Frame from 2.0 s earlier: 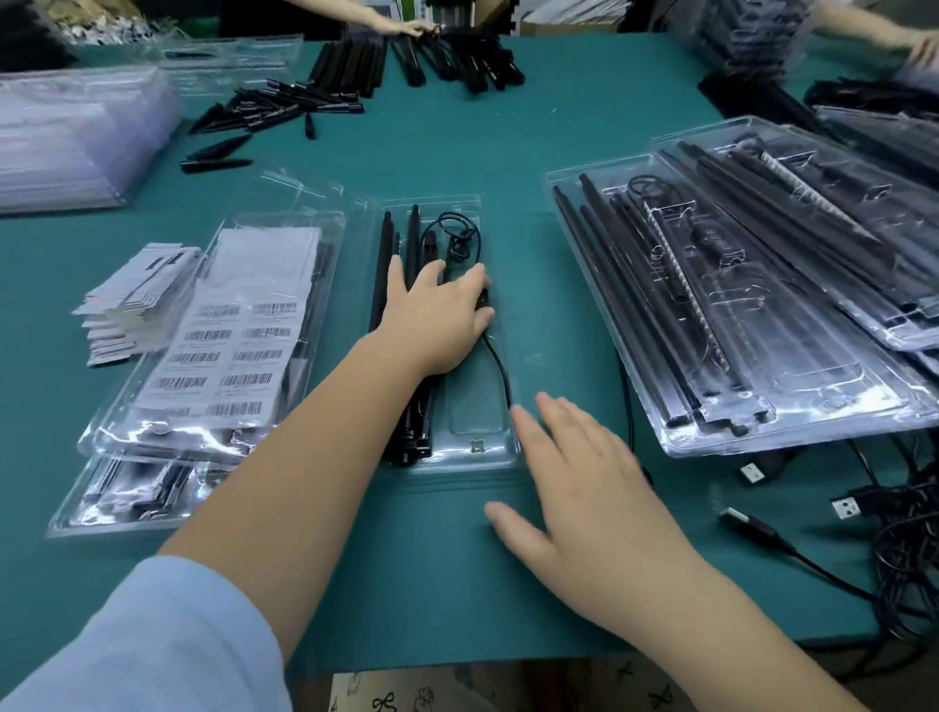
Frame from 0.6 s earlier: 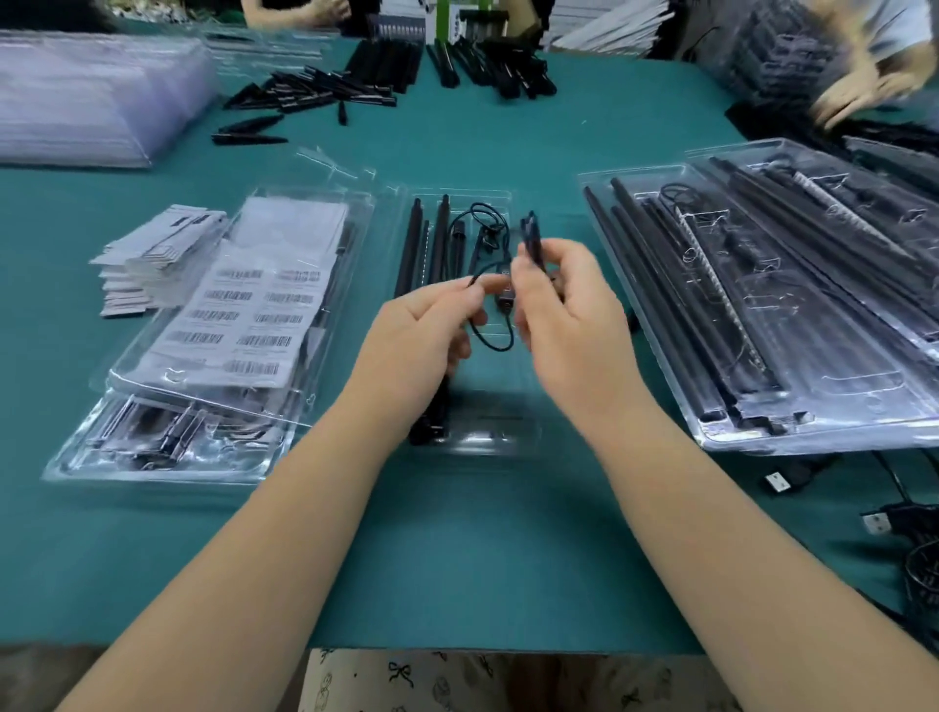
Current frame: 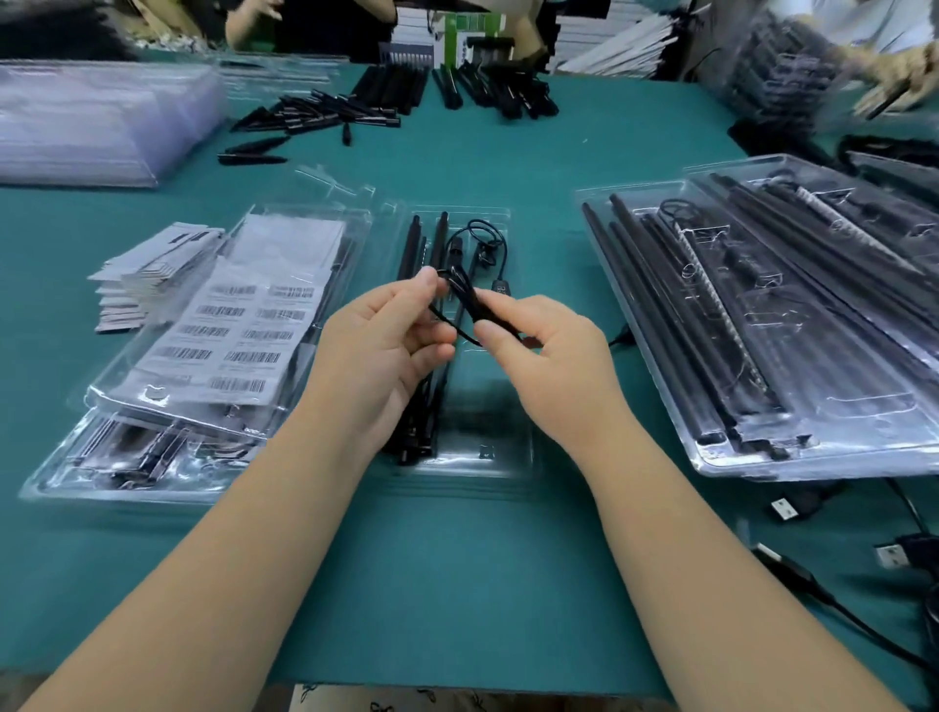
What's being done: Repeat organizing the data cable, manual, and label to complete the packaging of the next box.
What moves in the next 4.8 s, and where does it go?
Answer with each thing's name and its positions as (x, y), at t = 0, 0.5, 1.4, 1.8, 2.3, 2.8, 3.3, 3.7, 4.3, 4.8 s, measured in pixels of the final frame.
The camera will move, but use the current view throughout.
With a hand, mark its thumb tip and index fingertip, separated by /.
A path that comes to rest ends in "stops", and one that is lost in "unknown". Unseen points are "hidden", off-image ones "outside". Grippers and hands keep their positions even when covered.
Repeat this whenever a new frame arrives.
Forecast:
black USB cable with inline controller: (464, 297) (449, 312) (475, 310) (483, 314) (490, 370) (496, 381) (495, 377) (499, 382) stops
left hand: (437, 272)/(446, 291) (425, 283)/(450, 276) (465, 321)/(453, 352) (477, 311)/(454, 361) (518, 372)/(489, 307) (489, 371)/(477, 276) (521, 373)/(492, 342) (525, 410)/(518, 332) (514, 400)/(512, 332) (527, 385)/(505, 386)
right hand: (480, 320)/(469, 283) (470, 338)/(459, 293) (542, 270)/(519, 253) (514, 294)/(521, 270) (502, 312)/(491, 298) (537, 361)/(549, 368) (498, 334)/(502, 324) (506, 325)/(513, 356) (516, 352)/(509, 363) (508, 367)/(505, 375)

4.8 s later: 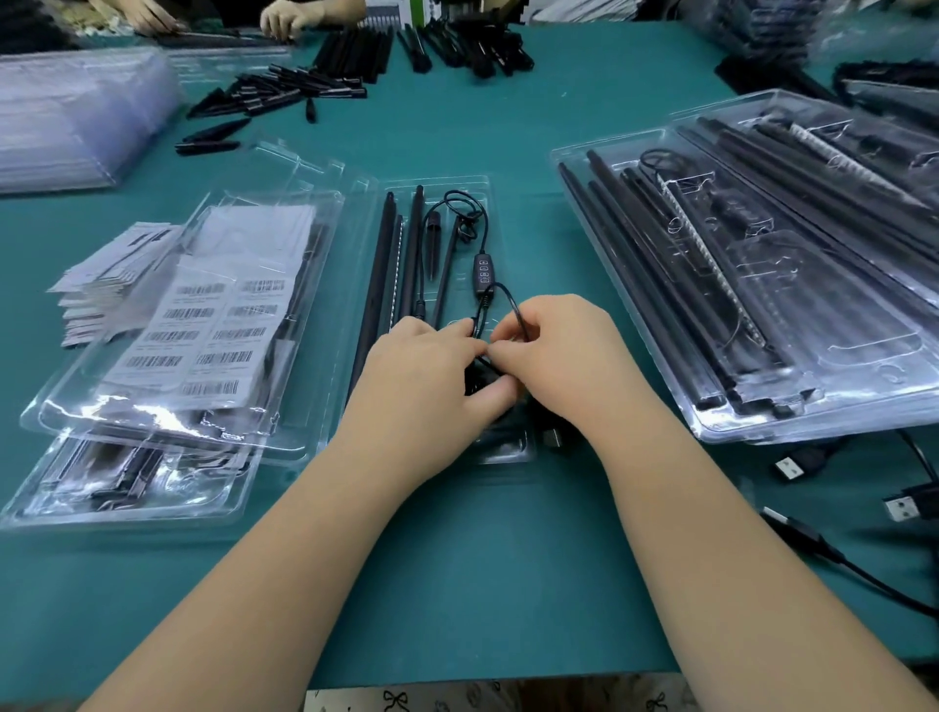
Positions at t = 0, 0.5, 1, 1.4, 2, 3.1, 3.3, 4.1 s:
black USB cable with inline controller: (486, 370) (481, 378) (484, 376) (480, 385) (468, 388) (469, 391) (473, 392) (471, 378)
left hand: (515, 363)/(494, 365) (503, 401)/(493, 351) (511, 386)/(501, 324) (448, 369)/(496, 330) (501, 451)/(490, 340) (472, 473)/(479, 456) (470, 455)/(473, 443) (456, 342)/(459, 305)
right hand: (496, 346)/(493, 354) (506, 379)/(479, 363) (511, 294)/(513, 312) (490, 326)/(498, 292) (484, 324)/(484, 298) (482, 338)/(438, 334) (433, 366)/(454, 347) (456, 377)/(461, 354)

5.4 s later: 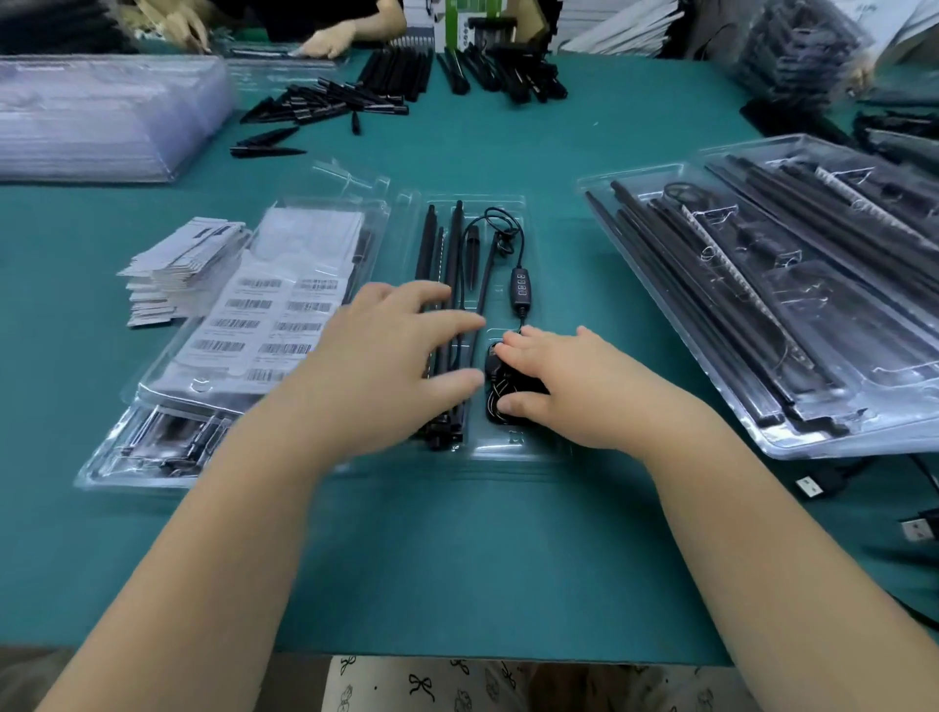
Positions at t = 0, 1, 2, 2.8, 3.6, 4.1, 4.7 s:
black USB cable with inline controller: (508, 382) (511, 382) (533, 376) (496, 385) stops
small white paper manual: hidden (218, 240) (501, 356) (512, 367) (511, 371) (516, 370) (520, 384)
left hand: (495, 361)/(499, 308) (180, 254)/(166, 264) (475, 368)/(486, 366) (493, 345)/(498, 313) (498, 359)/(519, 320) (507, 361)/(523, 346) (494, 362)/(507, 323)
right hand: (490, 393)/(487, 339) (491, 393)/(481, 335) (486, 394)/(494, 361) (508, 367)/(527, 389) (513, 374)/(489, 348) (507, 379)/(510, 328) (497, 388)/(503, 321)

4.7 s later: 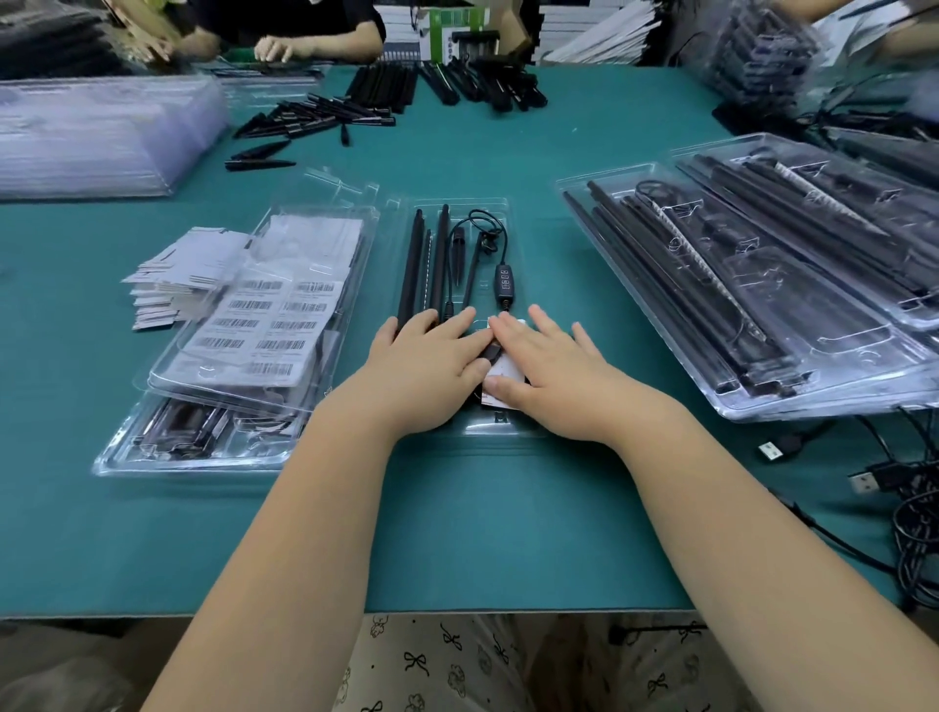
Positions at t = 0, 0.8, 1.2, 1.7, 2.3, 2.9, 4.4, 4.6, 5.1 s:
small white paper manual: (505, 370) (514, 337) (512, 330) (514, 335) (512, 339) (509, 358) (519, 355) stops
left hand: (480, 350)/(492, 315) (487, 240)/(478, 215) (493, 224)/(501, 214) (498, 236)/(495, 211) (431, 160)/(415, 132) (232, 161)/(258, 175) (504, 437)/(486, 342) (504, 432)/(489, 339) (539, 404)/(508, 363)
right hand: (483, 374)/(488, 313) (483, 370)/(483, 316) (482, 371)/(482, 319) (481, 371)/(483, 321) (469, 383)/(480, 318) (498, 346)/(481, 327) (517, 340)/(533, 279) (511, 342)/(516, 321) (538, 326)/(546, 359)

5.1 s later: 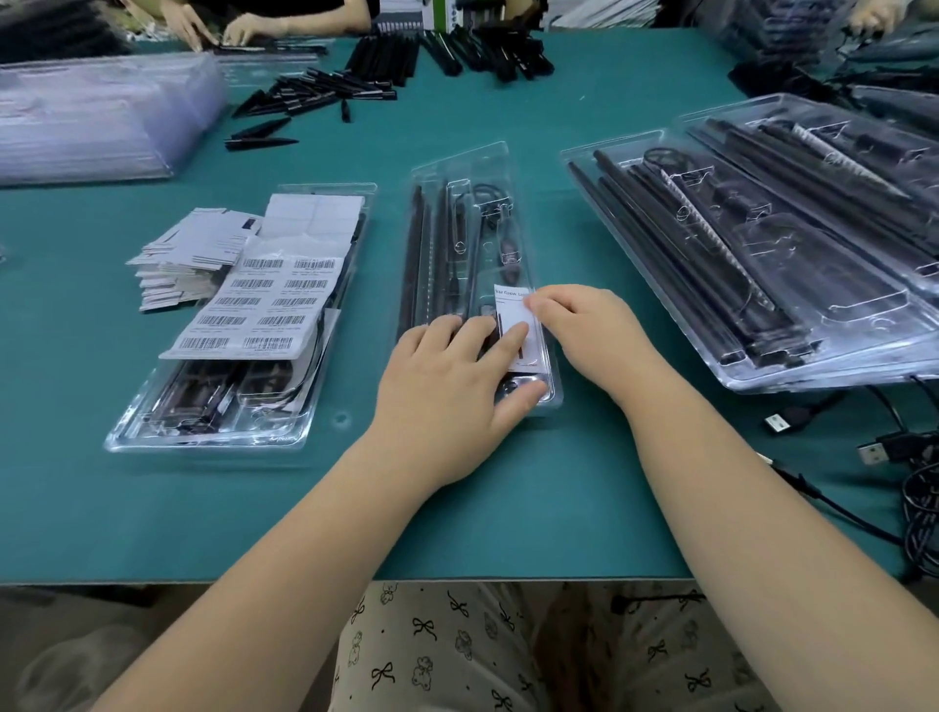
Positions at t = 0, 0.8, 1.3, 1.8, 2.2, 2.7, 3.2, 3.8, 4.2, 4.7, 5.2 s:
clear plastic clamshell package with black rods: (472, 286) (475, 281) (473, 279) (474, 276) (469, 270) (470, 271) (469, 264) (466, 283) (474, 334) (469, 352) (473, 433)
black USB cable with inline controller: (506, 272) (506, 272) (506, 272) (506, 272) (506, 272) (506, 272) (506, 272) (506, 272) (489, 383) (484, 417) (516, 540)
small white paper manual: (518, 327) (518, 327) (518, 327) (518, 327) (518, 315) (521, 311) (518, 302) (512, 325) (521, 395) (514, 409) (559, 536)
left hand: (539, 378)/(510, 338) (525, 413)/(522, 311) (523, 415)/(521, 309) (536, 408)/(519, 309) (531, 390)/(511, 299) (531, 364)/(510, 292) (504, 385)/(515, 293) (534, 417)/(525, 334) (521, 500)/(509, 424) (495, 321)/(480, 278) (504, 239)/(495, 243)
right hand: (540, 300)/(549, 334) (546, 307)/(562, 282) (506, 390)/(540, 378) (507, 390)/(543, 379) (510, 374)/(512, 386) (507, 356)/(510, 374) (511, 365)/(525, 376) (511, 356)/(537, 424) (535, 317)/(529, 270) (543, 319)/(518, 287) (556, 394)/(516, 343)

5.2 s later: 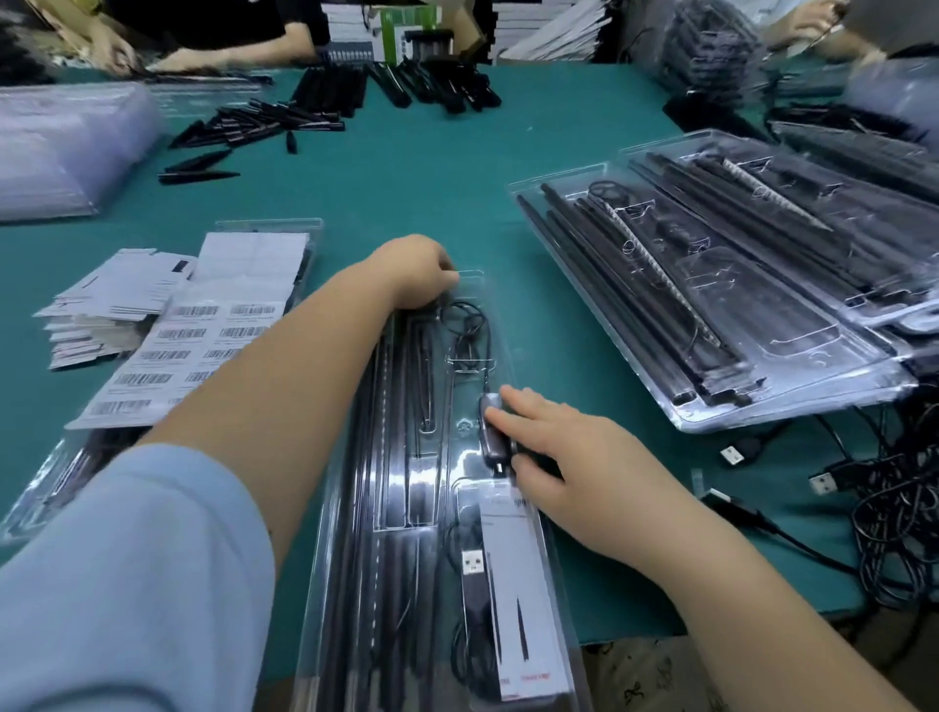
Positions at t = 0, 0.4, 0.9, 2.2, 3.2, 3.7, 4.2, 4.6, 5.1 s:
clear plastic clamshell package with black rods: (433, 477) (438, 447) (446, 409) (446, 414) (449, 409) (445, 405) (391, 348) (430, 351) (423, 343)
black USB cable with inline controller: (477, 609) (481, 567) (490, 508) (490, 508) (485, 497) (466, 483) (350, 376) (396, 386) (413, 388)
small white paper manual: (524, 593) (525, 554) (530, 501) (530, 501) (519, 469) (495, 452) (315, 373) (381, 398) (391, 381)
left hand: (455, 275)/(447, 278) (447, 265)/(434, 282) (445, 251)/(447, 247) (447, 244)/(449, 238) (473, 450)/(443, 375) (549, 384)/(453, 347) (307, 340)/(338, 308) (377, 351)/(405, 364) (378, 351)/(376, 378)
right hand: (512, 443)/(468, 390) (514, 417)/(467, 354) (511, 374)/(473, 331) (519, 375)/(481, 331) (524, 357)/(527, 311) (535, 310)/(526, 282) (447, 363)/(484, 314) (476, 370)/(503, 326) (419, 467)/(422, 402)

